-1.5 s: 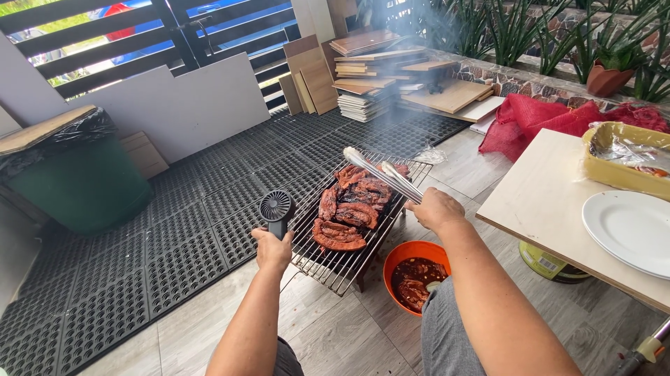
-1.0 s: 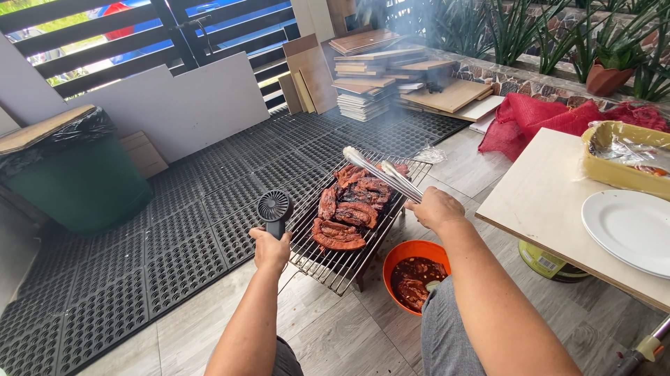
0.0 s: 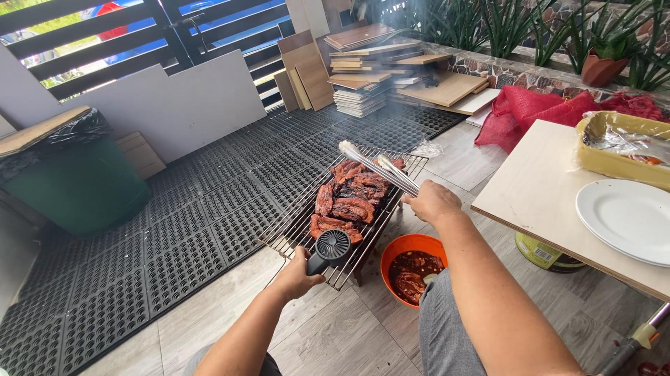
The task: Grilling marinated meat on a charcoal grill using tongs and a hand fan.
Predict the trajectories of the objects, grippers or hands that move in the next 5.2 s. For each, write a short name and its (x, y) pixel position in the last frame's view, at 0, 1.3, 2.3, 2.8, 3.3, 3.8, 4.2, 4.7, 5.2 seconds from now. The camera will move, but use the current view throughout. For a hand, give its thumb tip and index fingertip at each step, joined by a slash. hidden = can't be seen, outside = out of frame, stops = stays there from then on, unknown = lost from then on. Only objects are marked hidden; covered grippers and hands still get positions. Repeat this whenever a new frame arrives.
black handheld fan: (330, 249) (344, 249) (149, 337) outside hidden hidden hidden hidden hidden
metal tongs: (381, 169) (382, 169) (380, 170) (352, 187) (356, 190) (361, 210) (364, 212) (365, 197) (374, 205)
thick marinated pork slice: (353, 209) (353, 209) (353, 209) (353, 209) (353, 209) (353, 209) (352, 208) (332, 204) (344, 213)
left hand: (324, 279)/(309, 256) (338, 282)/(325, 258) (177, 361)/(144, 359) outside (310, 203)/(306, 195) (297, 203)/(293, 197) stops
right hand: (401, 198)/(420, 203) (401, 197)/(419, 204) (403, 201)/(424, 207) (375, 215)/(401, 220) (371, 204)/(397, 201) (392, 209)/(389, 208) (392, 213)/(392, 211) (389, 200)/(391, 193) (396, 205)/(397, 200)

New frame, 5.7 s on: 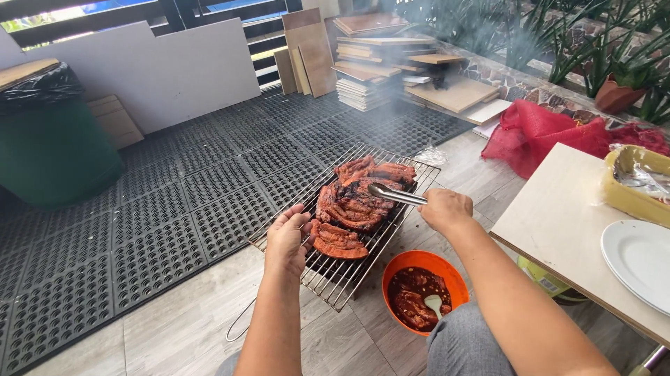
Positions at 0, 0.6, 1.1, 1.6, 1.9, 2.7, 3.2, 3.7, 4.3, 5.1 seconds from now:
metal tongs: (398, 194) (385, 219) (383, 217) (391, 205) (395, 218) (369, 220) (372, 210) (348, 202) (342, 170) (379, 191)
thick marinated pork slice: (354, 214) (354, 214) (349, 214) (346, 202) (356, 217) stops
short marinated pork slice: (327, 202) (327, 202) (327, 202) (327, 202) (327, 202) (327, 202) (327, 202) (328, 202) (305, 162) (332, 200)
left hand: (305, 215)/(302, 206) (303, 216)/(300, 207) (299, 215)/(296, 206) (303, 216)/(299, 207) (305, 217)/(301, 209) (305, 216)/(301, 207) (305, 216)/(301, 207) (300, 213)/(297, 206) (289, 215)/(286, 206) (290, 215)/(286, 207)
right hand: (418, 208)/(423, 203) (414, 224)/(411, 219) (417, 219)/(418, 223) (420, 214)/(422, 204) (423, 223)/(422, 218) (402, 227)/(402, 228) (397, 222)/(406, 227) (366, 207)/(375, 213) (374, 174)/(372, 168) (407, 193)/(403, 192)

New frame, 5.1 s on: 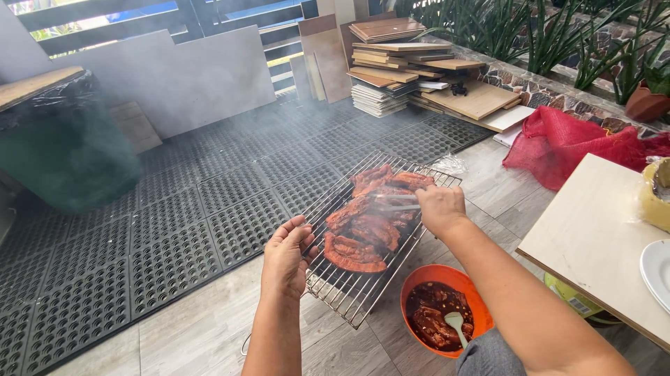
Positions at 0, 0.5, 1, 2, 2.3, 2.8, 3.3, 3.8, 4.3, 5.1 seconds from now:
metal tongs: (398, 202) (375, 232) (385, 236) (388, 225) (378, 281) (398, 250) (346, 229) hidden hidden (349, 242)
curved marinated pork slice: (353, 255) (353, 255) (353, 255) (351, 231) (355, 263) (361, 261) stops
short marinated pork slice: (350, 211) (346, 218) (346, 218) (346, 218) (346, 218) (346, 218) (346, 218) (348, 220) (342, 218) (323, 239)
right hand: (428, 204)/(423, 203) (389, 231)/(395, 243) (420, 244)/(416, 235) (420, 221)/(421, 224) (415, 287)/(411, 283) (429, 255)/(415, 245) (365, 241)/(369, 227) (389, 236)/(381, 209) (374, 227)/(378, 221) (372, 238)/(382, 235)

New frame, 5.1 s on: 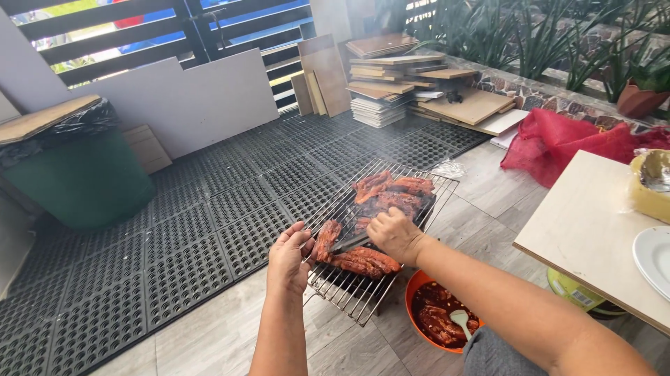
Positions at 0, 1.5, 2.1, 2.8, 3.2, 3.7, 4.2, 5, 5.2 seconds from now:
metal tongs: (351, 241) (432, 202) (417, 178) (432, 205) (421, 165) (384, 171) (388, 197) (393, 233) (392, 237)
thick marinated pork slice: (364, 225) (364, 225) (364, 225) (364, 225) (364, 225) (364, 225) (364, 225) (364, 225) (380, 233)
charred marinated pork slice: (400, 201) (400, 201) (383, 183) (394, 197) (393, 178) (358, 189) (352, 207) (362, 211) (362, 211)
left hand: (306, 232)/(302, 223) (323, 236)/(322, 226) (324, 238)/(323, 229) (325, 237)/(323, 228) (322, 234)/(321, 225) (314, 232)/(310, 224) (313, 230)/(309, 222) (334, 228)/(330, 220) (332, 231)/(329, 222)
right hand: (372, 237)/(381, 234) (458, 215)/(461, 217) (441, 191)/(441, 186) (463, 203)/(455, 205) (456, 162)/(454, 166) (421, 162)/(421, 166) (374, 188)/(375, 183) (422, 238)/(423, 236) (410, 244)/(409, 240)

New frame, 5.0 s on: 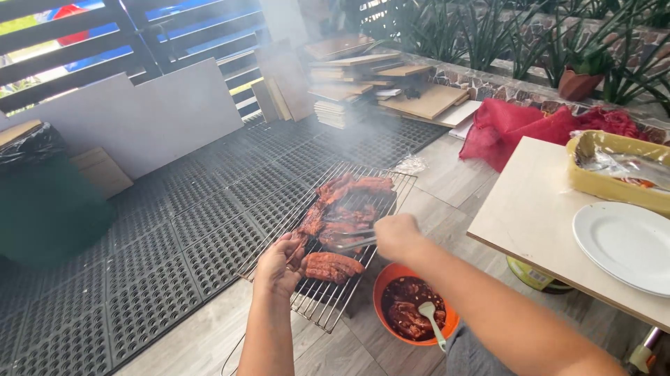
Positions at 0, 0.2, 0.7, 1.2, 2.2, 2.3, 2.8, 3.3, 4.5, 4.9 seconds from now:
metal tongs: (356, 239) (355, 243) (354, 252) (358, 242) (366, 221) (371, 204) (337, 195) (300, 184) (580, 137) (572, 124)
yellow tray: (620, 169) (620, 169) (620, 169) (620, 169) (620, 169) (620, 169) (620, 169) (620, 169) (646, 171) (643, 168)
left hand: (295, 242)/(291, 234) (294, 245)/(290, 236) (292, 249)/(288, 240) (290, 250)/(286, 241) (285, 253)/(281, 243) (283, 254)/(279, 244) (282, 257)/(288, 248) (306, 214)/(324, 216) (571, 184)/(555, 176) (567, 168)/(548, 163)
right hand: (385, 241)/(386, 238) (374, 249)/(373, 245) (376, 250)/(375, 251) (385, 232)/(384, 227) (396, 227)/(394, 227) (402, 220)/(400, 219) (383, 234)/(385, 230) (322, 232)/(333, 224) outside outside

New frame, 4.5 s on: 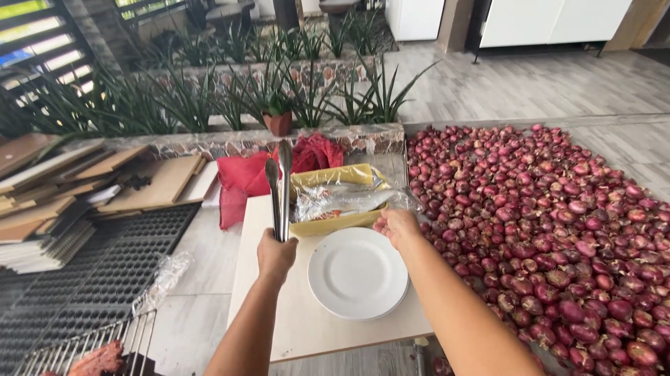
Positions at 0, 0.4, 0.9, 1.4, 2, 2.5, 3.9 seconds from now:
metal tongs: (280, 193) (273, 178) (269, 177) (233, 195) (257, 218) (285, 218) (368, 193)
yellow tray: (337, 202) (337, 197) (337, 197) (308, 209) (298, 221) (302, 222) (300, 228)
clear plastic wrap: (343, 197) (343, 197) (343, 197) (343, 197) (343, 197) (343, 197) (269, 204)
left hand: (295, 239)/(282, 236) (290, 219)/(275, 220) (292, 219)/(276, 217) (270, 234)/(250, 236) (284, 262)/(269, 259) (308, 248)/(286, 264) (242, 207)/(246, 205)
right hand: (382, 210)/(380, 211) (387, 201)/(385, 203) (386, 238)/(394, 223) (383, 239)/(371, 227) (386, 243)/(380, 233) (369, 230)/(373, 223) (379, 223)/(383, 242)

